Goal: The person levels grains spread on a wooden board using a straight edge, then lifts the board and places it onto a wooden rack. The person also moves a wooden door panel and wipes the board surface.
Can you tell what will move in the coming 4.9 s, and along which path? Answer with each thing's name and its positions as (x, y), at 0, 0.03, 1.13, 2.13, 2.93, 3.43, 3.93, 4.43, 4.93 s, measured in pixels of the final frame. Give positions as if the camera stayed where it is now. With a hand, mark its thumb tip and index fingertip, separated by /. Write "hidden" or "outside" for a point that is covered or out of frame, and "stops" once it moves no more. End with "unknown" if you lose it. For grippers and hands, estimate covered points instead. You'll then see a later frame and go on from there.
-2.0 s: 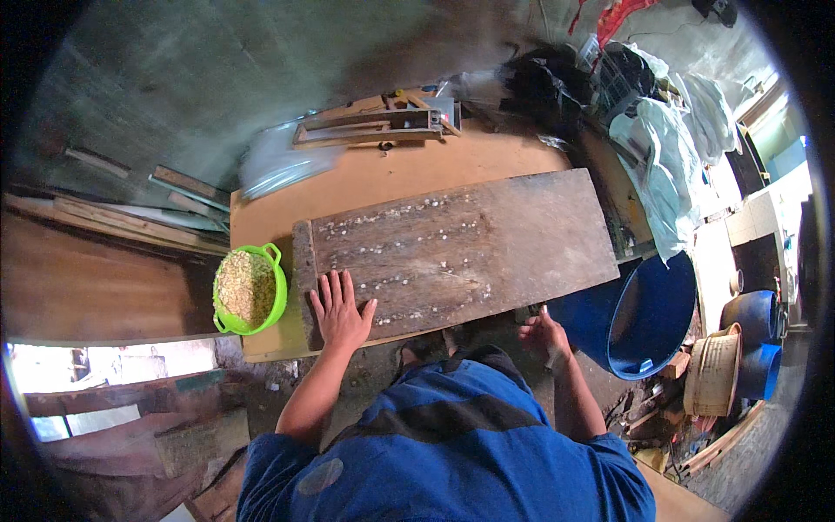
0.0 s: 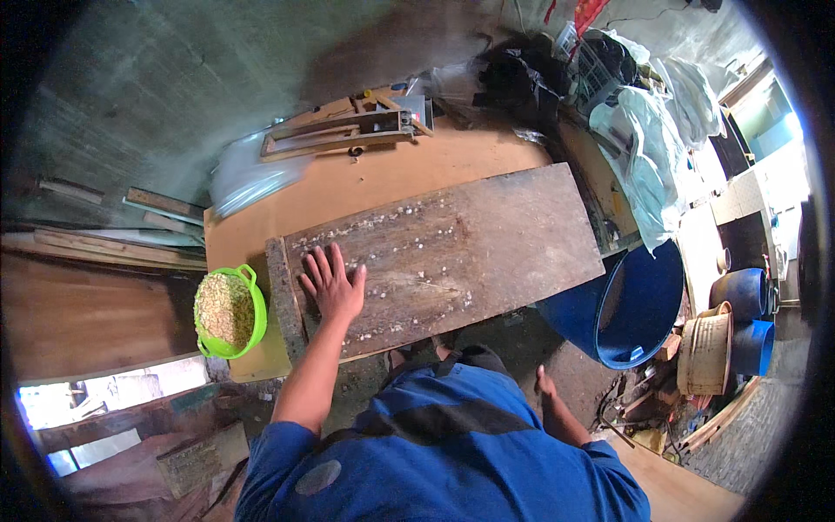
rectangular wooden mold frame: (339, 133) (339, 133) (339, 133) (339, 133) (339, 133) (339, 133) (338, 128) (376, 194) (379, 263)
left hand: (366, 273)/(337, 247) (365, 267)/(336, 241) (556, 346)/(563, 325) (367, 329)/(343, 300) (369, 381)/(363, 366) (339, 422)/(335, 414) (363, 450)/(358, 443) (313, 383)/(297, 371) (314, 323)/(293, 305)
right hand: (539, 360)/(537, 375) (538, 365)/(532, 384) (535, 406)/(519, 420) (513, 354)/(507, 364) (518, 351)/(510, 350) (395, 161)/(393, 139) (397, 138)/(392, 124) (478, 205)/(467, 194) (480, 259)/(465, 247)

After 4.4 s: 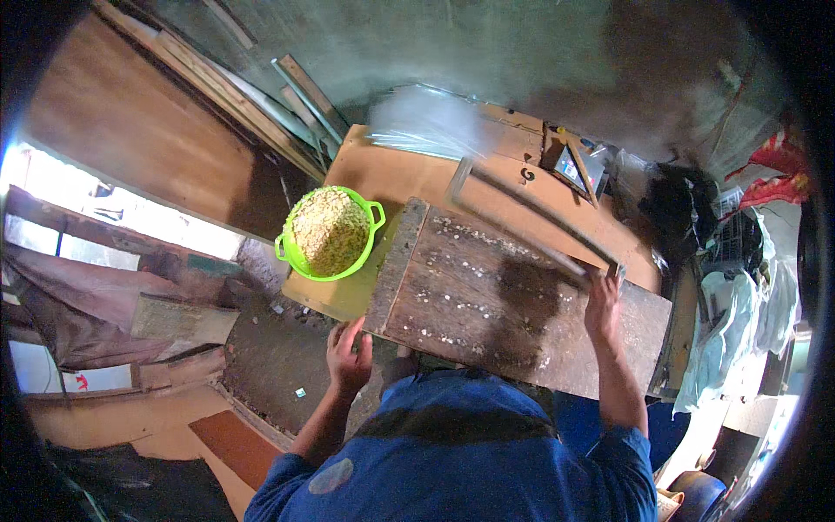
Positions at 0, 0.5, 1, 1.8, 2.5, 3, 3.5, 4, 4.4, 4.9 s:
rectangular wooden mold frame: (535, 224) (504, 280) (500, 282) (496, 278) (498, 279) (498, 280) (489, 275) (483, 272) (486, 272) (500, 279)
clear plastic sheet: hidden hidden hidden hidden hidden hidden hidden (435, 131) (436, 130) (452, 86)
left hand: (368, 337)/(362, 318) (407, 289)/(399, 261) (407, 287)/(397, 261) unknown
right hand: (595, 287)/(593, 273) (567, 329)/(564, 312) (579, 325)/(600, 311) (574, 326)/(593, 315) (576, 327)/(596, 315) (578, 327)/(597, 315) (553, 218)/(568, 202) (473, 146)/(479, 147) (479, 131)/(482, 133) (495, 55)/(494, 55)

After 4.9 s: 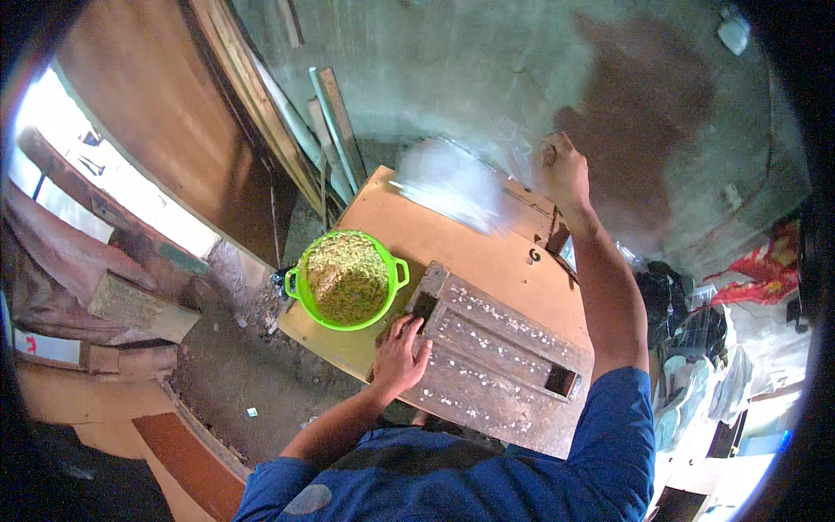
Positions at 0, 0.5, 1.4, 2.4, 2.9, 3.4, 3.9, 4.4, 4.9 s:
clear plastic sheet: (502, 163) (555, 330) (534, 396) (537, 362) (497, 352) (495, 351) (498, 352) (501, 353) (492, 348)
left hand: (428, 343)/(419, 319) (437, 366)/(428, 333) (515, 408)/(509, 400) (465, 346)/(471, 341) (426, 359)/(436, 339) (426, 363)/(430, 325) unknown
right hand: (551, 147)/(548, 145) (574, 350)/(573, 351) (539, 426)/(552, 408) (590, 396)/(597, 389) (517, 408)/(528, 392) (510, 408)/(536, 384) (565, 382)/(575, 376) (537, 397)/(544, 386) (578, 384)/(579, 380)

